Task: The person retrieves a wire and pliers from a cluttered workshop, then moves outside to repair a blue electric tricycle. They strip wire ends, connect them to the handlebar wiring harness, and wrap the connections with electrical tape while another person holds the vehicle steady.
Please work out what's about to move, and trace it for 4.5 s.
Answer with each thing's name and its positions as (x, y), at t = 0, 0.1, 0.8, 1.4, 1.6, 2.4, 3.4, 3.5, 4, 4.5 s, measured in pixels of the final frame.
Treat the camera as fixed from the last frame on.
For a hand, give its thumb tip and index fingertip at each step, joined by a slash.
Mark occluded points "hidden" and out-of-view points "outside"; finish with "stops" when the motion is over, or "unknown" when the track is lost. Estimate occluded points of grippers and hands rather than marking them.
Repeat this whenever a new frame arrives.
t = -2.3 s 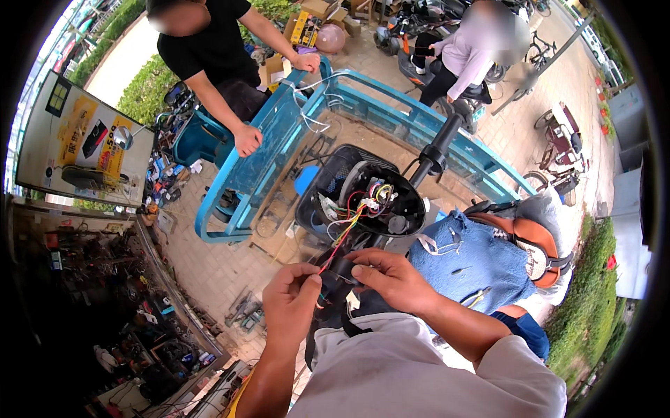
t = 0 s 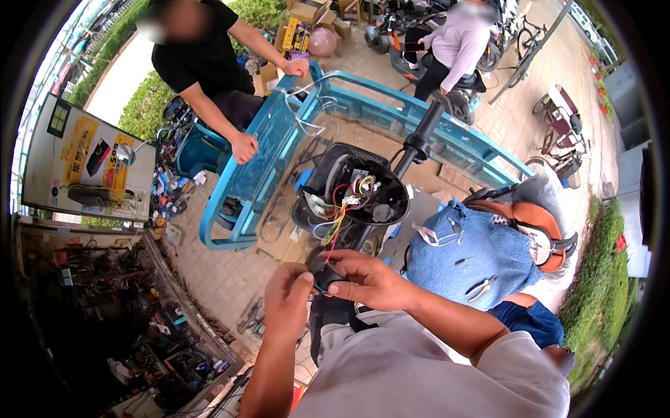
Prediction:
black electrical tape roll: (329, 277) (332, 279) (329, 281) (320, 265) (326, 269) hidden (360, 286) (366, 287) (400, 297) (435, 305)
bundle of colored wires: (336, 229) (338, 228) (339, 229) (342, 223) (332, 214) (326, 219) (336, 213) (334, 212) (322, 210) (343, 220)
left hand: (308, 274)/(309, 272) (309, 276)/(309, 274) (314, 283)/(311, 279) (323, 292)/(318, 288) (302, 286)/(300, 283) (286, 253)/(289, 254) (311, 247)/(312, 238) (309, 241)/(311, 236) (298, 232)/(298, 230) (299, 240)/(299, 233)
right hand: (335, 292)/(333, 284) (338, 292)/(336, 286) (333, 293)/(334, 279) (334, 269)/(343, 262) (322, 293)/(318, 281) (296, 264)/(306, 257) (316, 297)/(335, 261) (322, 297)/(335, 259) (307, 287)/(304, 268) (385, 305)/(403, 267)

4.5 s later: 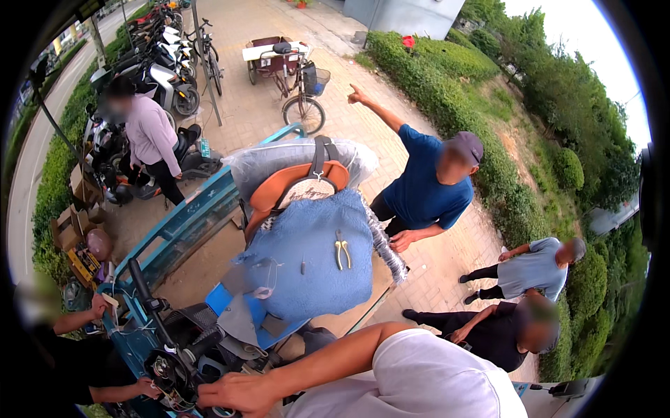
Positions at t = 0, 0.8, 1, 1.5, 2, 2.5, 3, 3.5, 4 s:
black electrical tape roll: (221, 412) (305, 281) stops
left hand: outside/(192, 416) outside outside outside outside outside outside (221, 415)/(220, 413) (212, 417)/(213, 416)
right hand: (234, 417)/(208, 396) (295, 296)/(303, 278) (262, 336)/(260, 321) outside outside outside outside/(211, 417) (224, 404)/(234, 410) (220, 413)/(212, 410)

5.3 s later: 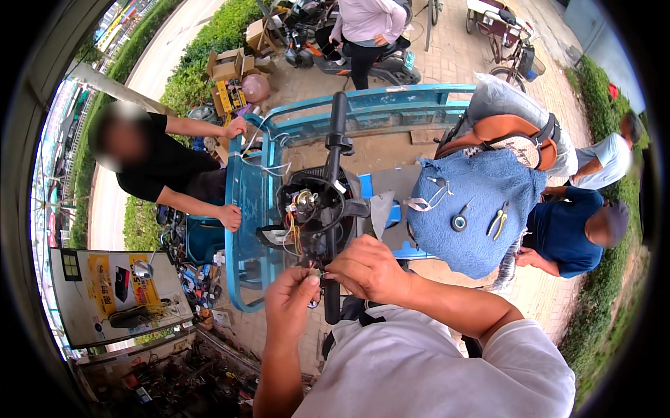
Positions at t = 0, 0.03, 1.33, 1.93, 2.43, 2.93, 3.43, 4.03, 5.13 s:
yellow-handled pliers: (498, 220) (498, 220) (498, 220) (498, 220) (498, 220) (498, 220) (498, 220) (503, 217) (329, 249)
bundle of colored wires: (295, 236) (296, 236) (293, 233) (293, 234) (297, 233) (296, 233) (297, 241) (304, 249) (322, 237)
round black switch with wires: hidden hidden hidden hidden hidden (348, 294) (292, 273) (305, 285) (325, 275)
left hand: (311, 278)/(315, 276) (311, 277)/(315, 276) (314, 282)/(316, 284) (317, 286)/(314, 285) (324, 288)/(320, 275) (337, 293)/(321, 271) (304, 271)/(289, 264) (318, 283)/(302, 277) (336, 279)/(324, 264)
right hand: (331, 278)/(332, 266) (331, 278)/(333, 269) (319, 270)/(318, 269) (312, 275)/(326, 273) (322, 268)/(343, 272) (342, 229)/(353, 249) (400, 227)/(400, 236) (492, 225)/(501, 229) (342, 273)/(347, 269)

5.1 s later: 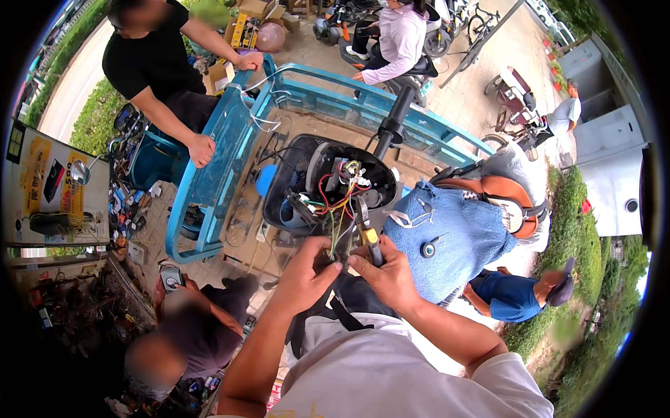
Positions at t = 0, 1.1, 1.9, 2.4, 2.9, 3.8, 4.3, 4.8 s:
yellow-handled pliers: (370, 234) (364, 223) (368, 252) (364, 257) (362, 257) (362, 258) (357, 270) (360, 221)
left hand: (340, 266)/(330, 246) (319, 246)/(324, 244) (323, 262)/(327, 240) (321, 263)/(329, 244) (321, 265)/(329, 245) (326, 241)/(338, 244) (322, 235)/(333, 242) (327, 240)/(336, 244)
right hand: (352, 262)/(354, 259) (344, 251)/(343, 249) (394, 266)/(397, 256) (394, 275)/(388, 265) (391, 273)/(390, 266) (390, 274)/(385, 262) (377, 284)/(373, 271) (338, 240)/(338, 240)

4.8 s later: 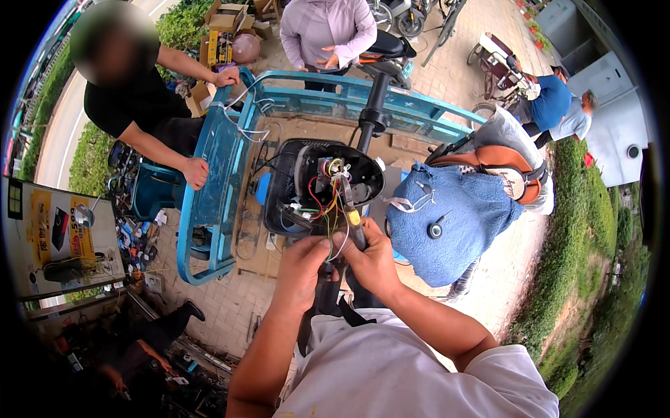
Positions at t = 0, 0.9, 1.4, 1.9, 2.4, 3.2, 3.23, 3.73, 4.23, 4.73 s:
yellow-handled pliers: (353, 217) (352, 210) (364, 197) (378, 201) (398, 217) (380, 223) (380, 223) (359, 236) (421, 146) (397, 197)
bundle of colored wires: (333, 214) (330, 212) (331, 207) (341, 198) (339, 198) (329, 194) (327, 194) (324, 186) hidden hidden
left hand: (326, 240)/(336, 243) (331, 249)/(330, 238) (304, 248)/(292, 235) (356, 241)/(357, 220) (345, 218)/(343, 209) (351, 221)/(351, 217) (350, 221)/(349, 218) (354, 229)/(345, 221) (318, 212)/(318, 203) (345, 206)/(341, 196)
right hand: (337, 239)/(338, 239) (335, 239)/(337, 238) (365, 231)/(366, 225) (372, 233)/(374, 225) (392, 241)/(391, 228) (400, 247)/(393, 220) (399, 248)/(392, 221) (374, 262)/(372, 245) (395, 196)/(389, 174) (346, 258)/(351, 244)

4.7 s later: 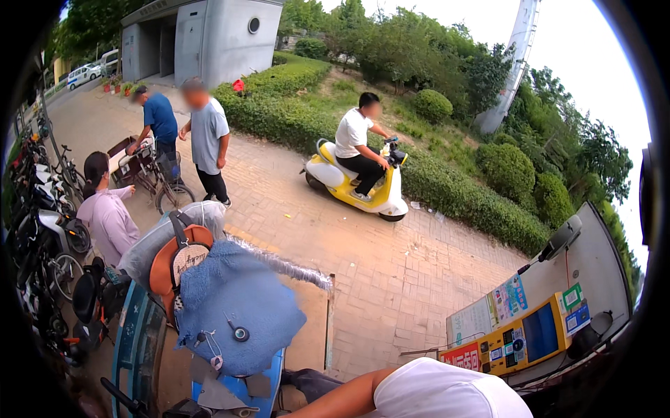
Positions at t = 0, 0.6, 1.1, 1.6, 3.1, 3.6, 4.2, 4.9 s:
yellow-handled pliers: outside outside outside outside outside (167, 396) (256, 310) (241, 322)
right hand: outside outside outside outside outside (195, 395)/(189, 399) (259, 323)/(264, 312) outside

